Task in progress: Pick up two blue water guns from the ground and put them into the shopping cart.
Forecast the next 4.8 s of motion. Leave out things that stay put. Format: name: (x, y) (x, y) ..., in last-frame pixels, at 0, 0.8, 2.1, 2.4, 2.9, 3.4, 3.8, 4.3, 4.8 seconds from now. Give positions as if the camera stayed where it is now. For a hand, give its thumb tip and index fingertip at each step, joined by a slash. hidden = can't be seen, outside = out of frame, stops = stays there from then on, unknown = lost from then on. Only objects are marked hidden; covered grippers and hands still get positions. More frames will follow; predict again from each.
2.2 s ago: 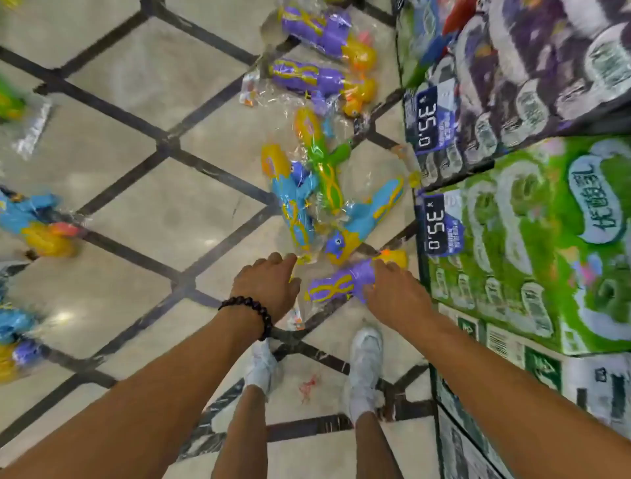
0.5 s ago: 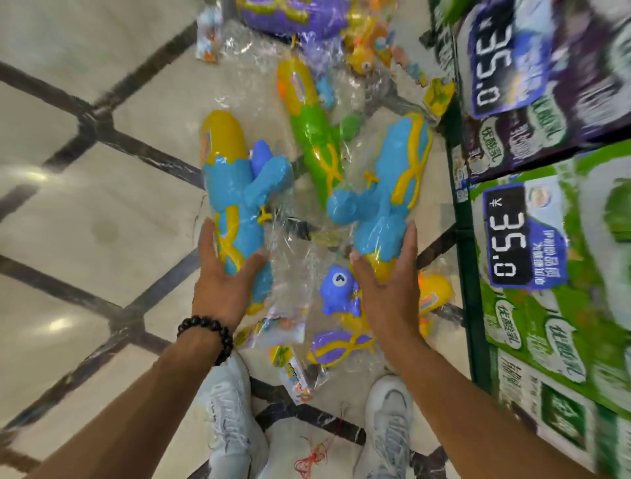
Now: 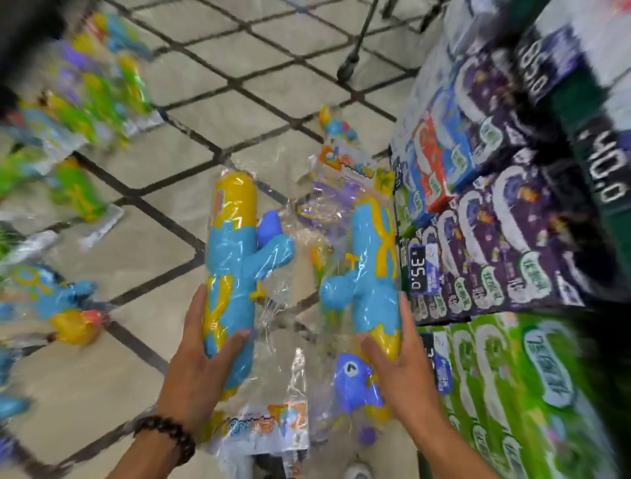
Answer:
blue and yellow water gun: (233, 277) hidden outside outside outside outside outside outside outside
blue and yellow water gun: (376, 296) hidden outside outside outside outside outside outside outside

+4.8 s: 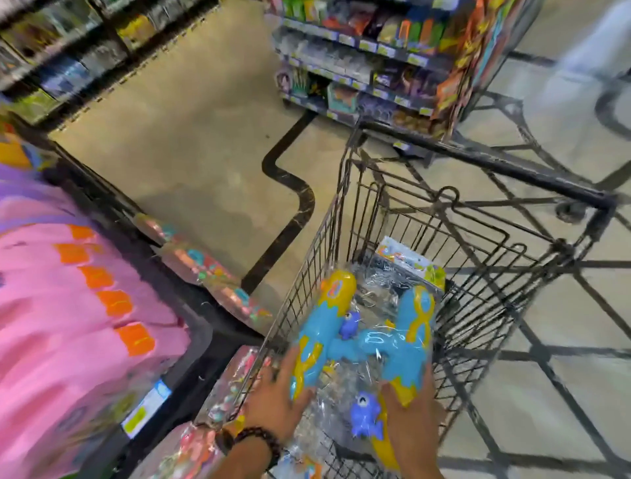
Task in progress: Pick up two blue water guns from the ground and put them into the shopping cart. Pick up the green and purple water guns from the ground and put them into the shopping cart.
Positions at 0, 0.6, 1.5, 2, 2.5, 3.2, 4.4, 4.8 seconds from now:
blue and yellow water gun: (320, 331) (330, 317) (328, 312) (328, 316) (328, 316) hidden hidden hidden
blue and yellow water gun: (406, 360) (377, 340) (360, 340) (364, 342) (364, 342) hidden hidden hidden
left hand: (315, 386)/(297, 343) (321, 352)/(310, 323) (318, 354)/(309, 325) (314, 363)/(311, 346) (259, 464)/(251, 413) unknown
right hand: (387, 379)/(430, 358) (350, 363)/(381, 351) (340, 362)/(373, 349) (328, 379)/(336, 352) (318, 434)/(309, 389) outside unknown

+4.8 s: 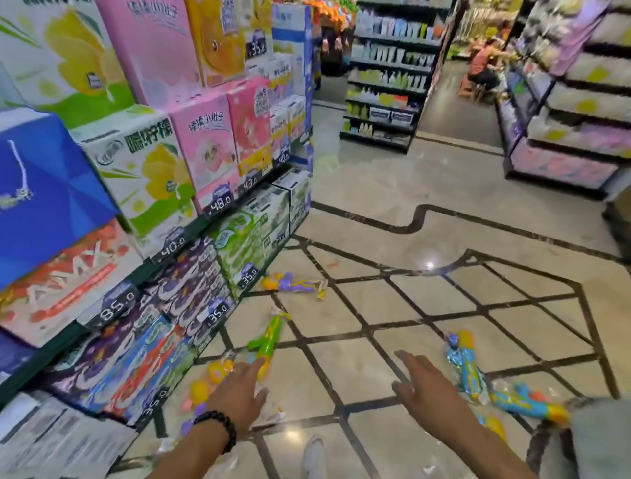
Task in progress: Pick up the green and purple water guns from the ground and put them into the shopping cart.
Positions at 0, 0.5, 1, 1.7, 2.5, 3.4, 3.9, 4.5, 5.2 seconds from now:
green and yellow water gun: (268, 344) (268, 344) (268, 344) (268, 344) (268, 344) (284, 321) (268, 294) (317, 266) (444, 439)
purple water gun with yellow duck: (291, 284) (291, 284) (291, 284) (291, 284) (291, 284) (287, 278) (263, 254) (243, 229) (287, 457)
left hand: (265, 387)/(261, 356) (285, 284)/(279, 267) (297, 269)/(282, 257) (301, 285)/(288, 283) (285, 325)/(274, 318) (292, 307)/(274, 302) (277, 273)/(252, 276) (290, 244)/(260, 258) (393, 442)/outside
right hand: (396, 384)/(396, 353) (374, 253)/(371, 241) (344, 216)/(332, 209) (331, 238)/(322, 237) (305, 285)/(296, 280) (306, 280)/(290, 272) (296, 246)/(273, 244) (286, 221)/(256, 208) (330, 372)/(294, 406)

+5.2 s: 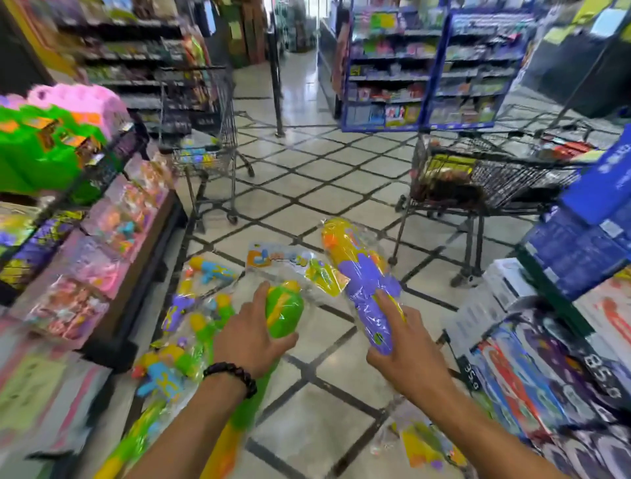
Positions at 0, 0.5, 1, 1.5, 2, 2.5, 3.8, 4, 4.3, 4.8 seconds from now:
green and yellow water gun: (251, 380) (215, 272) (191, 183) (173, 131) (173, 100) (172, 91) (202, 142) stops
purple water gun with yellow duck: (362, 283) (299, 197) (247, 125) (222, 89) (205, 74) (191, 71) (216, 138) stops
left hand: (299, 332)/(266, 279) (246, 239)/(217, 208) (208, 156)/(180, 137) (186, 110)/(163, 97) (183, 86)/(162, 78) (180, 78)/(164, 73) (209, 132)/(197, 133) (209, 132)/(198, 133) (210, 132)/(200, 135) (209, 132)/(199, 130)
right hand: (370, 354)/(379, 293) (308, 239)/(311, 199) (261, 156)/(257, 126) (232, 112)/(230, 88) (214, 93)/(212, 76) (193, 82)/(197, 76) (208, 146)/(216, 138) (209, 148)/(216, 139) (210, 139)/(216, 138) (212, 139)/(218, 135)

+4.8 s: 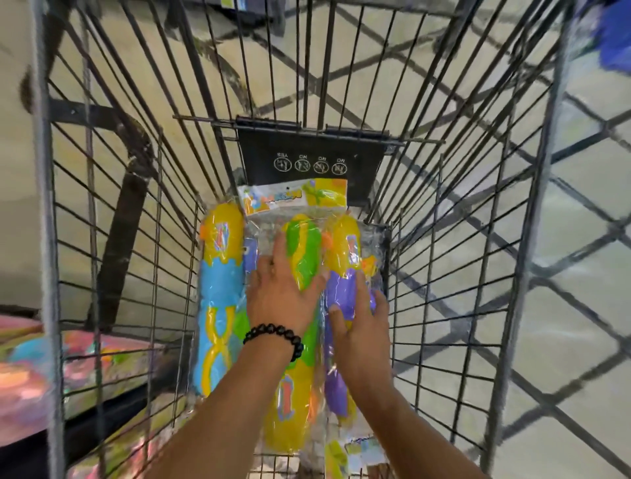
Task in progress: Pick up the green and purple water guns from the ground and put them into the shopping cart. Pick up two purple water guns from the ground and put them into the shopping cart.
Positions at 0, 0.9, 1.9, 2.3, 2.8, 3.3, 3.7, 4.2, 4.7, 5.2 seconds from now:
green and yellow water gun: (296, 334) (282, 336) stops
left hand: (325, 270)/(277, 231) (293, 343)/(265, 285) unknown
right hand: (335, 305)/(361, 272) (342, 341)/(349, 293) unknown

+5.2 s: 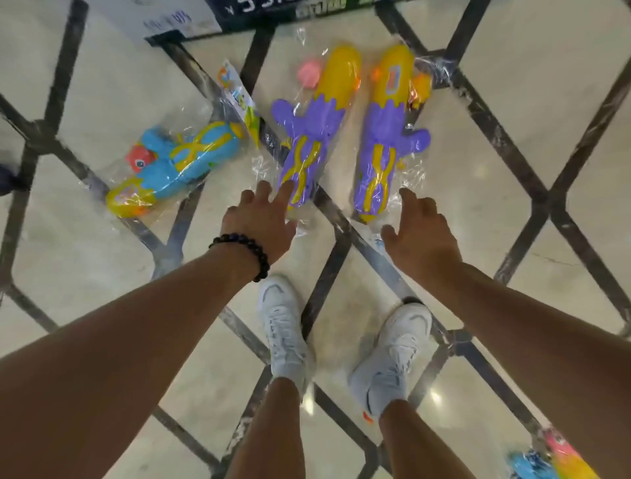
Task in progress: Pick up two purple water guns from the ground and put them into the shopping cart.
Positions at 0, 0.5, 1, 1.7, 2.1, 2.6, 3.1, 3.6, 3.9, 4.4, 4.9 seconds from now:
left hand: (293, 221)/(288, 181) (319, 196)/(304, 148) (313, 206)/(298, 151) unknown
right hand: (388, 227)/(404, 193) (352, 191)/(381, 146) (366, 200)/(398, 155) unknown

